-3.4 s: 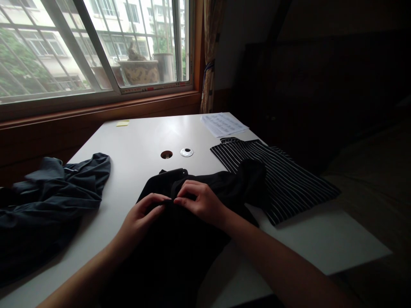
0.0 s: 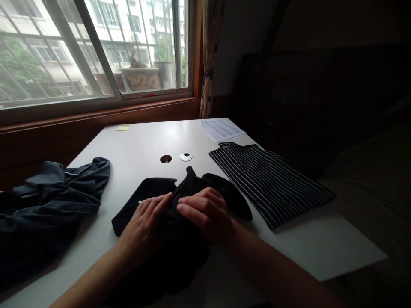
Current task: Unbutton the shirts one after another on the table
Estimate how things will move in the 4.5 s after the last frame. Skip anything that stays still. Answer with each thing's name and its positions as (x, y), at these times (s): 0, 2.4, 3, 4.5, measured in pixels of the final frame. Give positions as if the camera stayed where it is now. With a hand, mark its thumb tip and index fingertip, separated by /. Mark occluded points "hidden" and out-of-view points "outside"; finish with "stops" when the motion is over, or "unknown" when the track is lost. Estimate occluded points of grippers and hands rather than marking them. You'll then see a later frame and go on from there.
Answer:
plain black shirt: (177, 227) (13, 226) (13, 221) (9, 225)
black shirt with white stripes: (272, 181) (272, 181) (272, 181) (209, 191)
left hand: (167, 224)/(172, 195) (78, 179)/(46, 166) (97, 186)/(90, 169) (154, 197)/(156, 186)
right hand: (188, 216)/(174, 209) (176, 207)/(167, 204) (182, 200)/(173, 199) (176, 253)/(170, 251)

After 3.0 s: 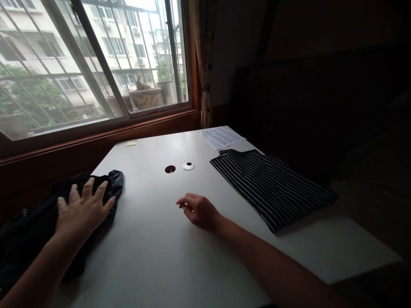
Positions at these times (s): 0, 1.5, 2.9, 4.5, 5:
black shirt with white stripes: (273, 186) (209, 197) (198, 232) (185, 220) (168, 185)
left hand: (112, 197)/(105, 182) (160, 205)/(161, 195) (154, 220)/(159, 218) (126, 201)/(126, 199) unknown
right hand: (185, 207)/(177, 206) (180, 255)/(176, 254) (199, 199)/(192, 189) (249, 165)/(240, 163) (263, 164)/(248, 161)

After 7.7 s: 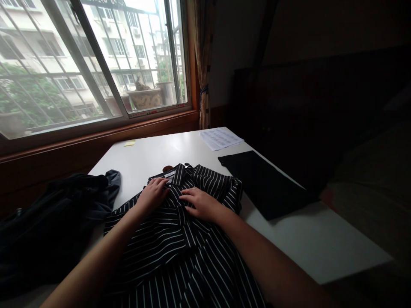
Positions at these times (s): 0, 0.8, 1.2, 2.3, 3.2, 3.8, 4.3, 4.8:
left hand: (169, 189)/(171, 181) (170, 190)/(170, 192) (180, 199)/(180, 196) (181, 198)/(175, 194) (182, 203)/(181, 198) (180, 199)/(176, 196) (181, 200)/(176, 198) (181, 198)/(174, 195)
right hand: (185, 208)/(179, 199) (188, 197)/(191, 197) (188, 201)/(181, 196) (187, 203)/(185, 202) (190, 197)/(188, 199) (188, 198)/(186, 201) stops

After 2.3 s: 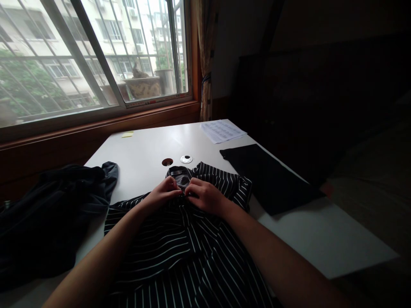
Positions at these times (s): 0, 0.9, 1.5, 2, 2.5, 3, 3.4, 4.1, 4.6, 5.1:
left hand: (182, 191)/(175, 188) (183, 197)/(182, 192) (181, 193)/(177, 189) (182, 194)/(177, 192) (181, 191)/(174, 188) (175, 185)/(167, 183) (178, 185)/(171, 183) (178, 184)/(179, 180) (177, 183)/(177, 182) (177, 183)/(176, 182)
right hand: (188, 197)/(186, 196) (191, 190)/(188, 193) (189, 192)/(186, 195) (183, 193)/(188, 193) (185, 192)/(186, 192) (190, 187)/(193, 188) (191, 187)/(189, 184) stops

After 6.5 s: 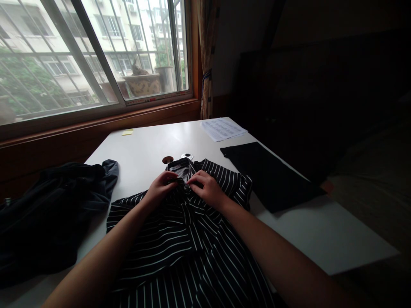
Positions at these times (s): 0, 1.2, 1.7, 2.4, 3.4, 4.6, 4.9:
left hand: (178, 183)/(177, 177) (171, 176)/(174, 174) (186, 202)/(188, 195) (178, 200)/(181, 197) (183, 201)/(181, 202) (178, 195)/(176, 202) (178, 195)/(176, 201)
right hand: (192, 185)/(187, 184) (186, 191)/(188, 195) (190, 183)/(192, 190) (185, 195)/(188, 188) (184, 198)/(185, 200) stops

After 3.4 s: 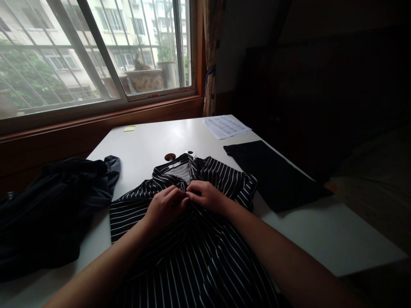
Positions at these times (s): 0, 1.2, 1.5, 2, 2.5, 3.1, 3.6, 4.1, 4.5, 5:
left hand: (186, 199)/(184, 200) (181, 193)/(179, 200) (182, 192)/(179, 199) (183, 194)/(181, 200) (183, 194)/(182, 200) (171, 183)/(169, 189) (158, 176)/(159, 181) (172, 191)/(173, 207) (181, 196)/(183, 195) (186, 206)/(188, 207)
right hand: (187, 195)/(188, 197) (186, 196)/(186, 198) (185, 196)/(186, 199) (185, 196)/(186, 199) (184, 196)/(186, 200) (190, 194)/(192, 197) (192, 192)/(190, 205) (192, 188)/(186, 181) (194, 190)/(188, 184) (195, 186)/(191, 186)

